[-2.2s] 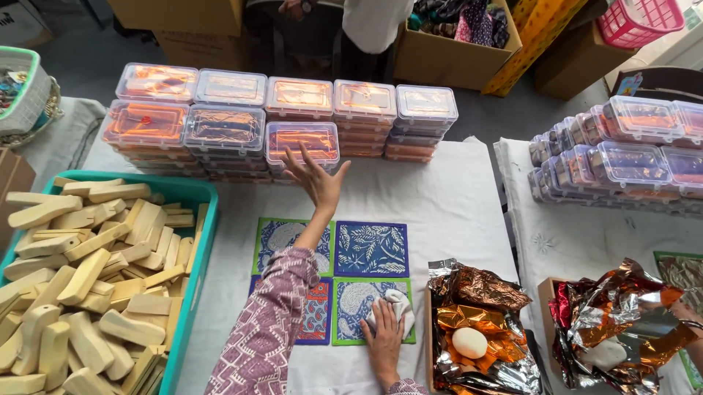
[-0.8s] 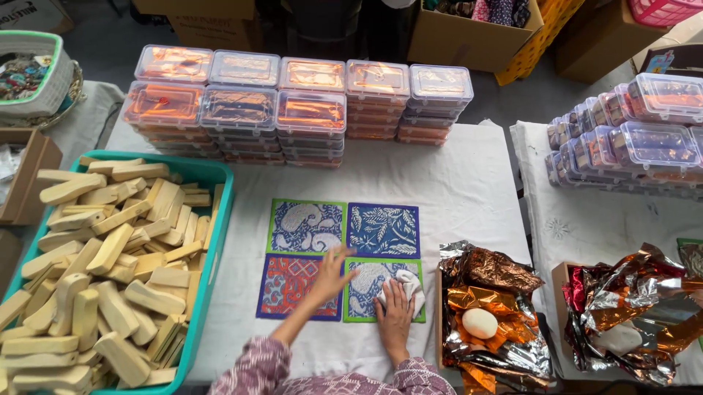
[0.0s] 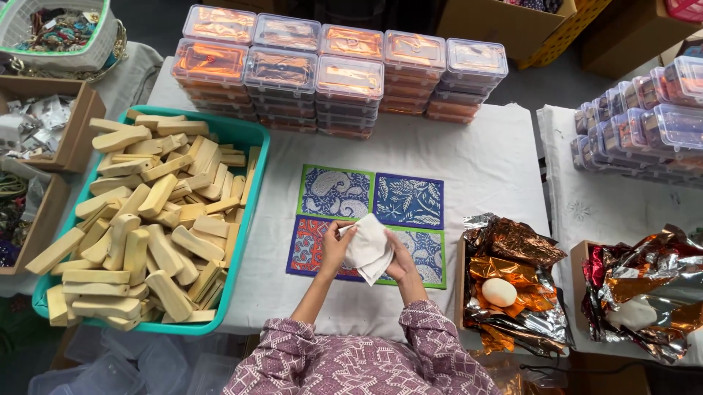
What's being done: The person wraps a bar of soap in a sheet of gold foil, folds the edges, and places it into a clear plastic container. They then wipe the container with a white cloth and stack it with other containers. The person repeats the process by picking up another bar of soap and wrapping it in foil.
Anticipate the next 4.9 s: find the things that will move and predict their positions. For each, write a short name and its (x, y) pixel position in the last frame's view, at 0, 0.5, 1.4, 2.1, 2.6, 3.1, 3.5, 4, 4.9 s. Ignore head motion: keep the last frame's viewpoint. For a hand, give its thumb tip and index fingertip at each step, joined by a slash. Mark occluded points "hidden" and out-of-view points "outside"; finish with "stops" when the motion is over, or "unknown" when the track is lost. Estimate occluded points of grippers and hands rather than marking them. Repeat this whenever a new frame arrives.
white cloth: (368, 248) (368, 243) (372, 221) (345, 209) (372, 239) (376, 249) (384, 243) (391, 243) (396, 243)
pale yellow soap bar: (166, 168) (166, 168) (166, 168) (166, 168) (166, 168) (166, 168) (181, 163) (329, 203) (359, 220)
left hand: (355, 228)/(353, 224) (353, 237)/(355, 236) (349, 210)/(353, 206) (362, 220)/(359, 211) (271, 214)/(267, 205) (182, 175)/(170, 165) (180, 169)/(174, 160) (323, 202)/(319, 195) (185, 204)/(170, 192)
right hand: (394, 228)/(376, 226) (373, 241)/(374, 229) (387, 216)/(385, 208) (391, 221)/(386, 213) (386, 234)/(374, 230) (389, 239)/(377, 235) (402, 237)/(383, 230) (403, 236)/(391, 227) (401, 242)/(387, 233)

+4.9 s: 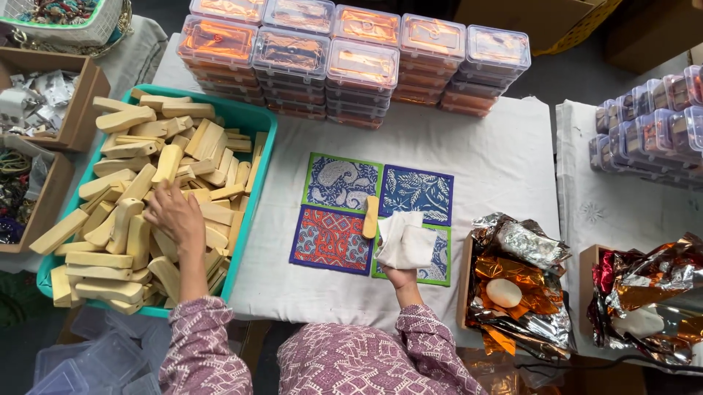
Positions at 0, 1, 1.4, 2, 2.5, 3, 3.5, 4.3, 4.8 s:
white cloth: (405, 240) (402, 240) (397, 241) (403, 241) (403, 241) (405, 242) (404, 245) (381, 252) (403, 245)
pale yellow soap bar: hidden hidden hidden hidden hidden hidden hidden (197, 154) (383, 246)
thick pale yellow soap bar: (167, 166) (167, 166) (167, 166) (167, 166) (167, 166) (172, 163) (177, 151) (160, 167) (150, 176)
left hand: (192, 193)/(176, 179) (192, 175)/(184, 165) (208, 197)/(200, 190) (214, 219)/(208, 199) (196, 193)/(183, 182) (191, 171)/(170, 163) (202, 160)/(164, 154) (189, 146)/(191, 142) (369, 245)/(375, 239)
right hand: (410, 240)/(397, 230) (417, 242)/(399, 231) (410, 239)/(394, 229) (417, 238)/(399, 226) (417, 239)/(402, 228) (418, 242)/(403, 232) (417, 247)/(403, 235) (393, 250)/(380, 239) (402, 240)/(392, 226)

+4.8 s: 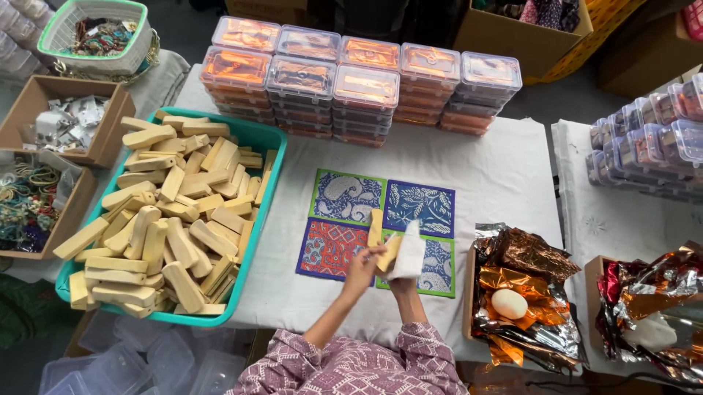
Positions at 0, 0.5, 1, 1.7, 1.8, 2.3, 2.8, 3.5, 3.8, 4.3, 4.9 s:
white cloth: (409, 252) (415, 247) (411, 240) (383, 244) (388, 239) (405, 244) (385, 239) (391, 235) (390, 241) (405, 241) (388, 239)
pale yellow soap bar: (389, 252) (401, 254) (400, 252) (372, 223) (373, 222) (399, 260) (371, 228) (371, 226) (371, 225) (404, 267) (372, 229)
left hand: (375, 252)/(381, 246) (404, 276)/(407, 256) (396, 265)/(395, 249) (380, 248)/(354, 208) (381, 246)/(361, 206) (403, 274)/(388, 244) (377, 246)/(351, 205) (388, 260)/(365, 218) (373, 242)/(360, 213) (403, 278)/(402, 251) (379, 250)/(356, 211)
right hand: (408, 247)/(398, 235) (418, 243)/(403, 240) (417, 239)/(405, 234) (390, 237)/(381, 235) (394, 234)/(385, 235) (417, 239)/(404, 236) (390, 236)/(382, 233) (403, 232)/(394, 227) (395, 235)/(390, 232) (414, 239)/(405, 238) (392, 237)/(386, 234)

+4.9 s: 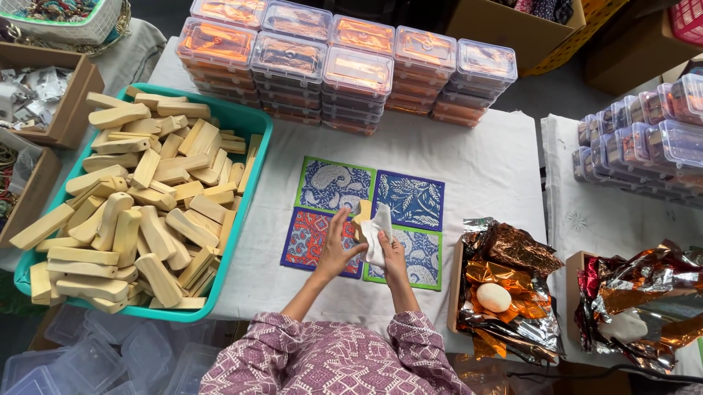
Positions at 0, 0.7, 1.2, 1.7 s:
pale yellow soap bar: (360, 225) (364, 235) (367, 243) hidden
left hand: (368, 247)/(345, 207) (377, 254)/(350, 216) (363, 238)/(362, 222) (382, 268)/(359, 222)

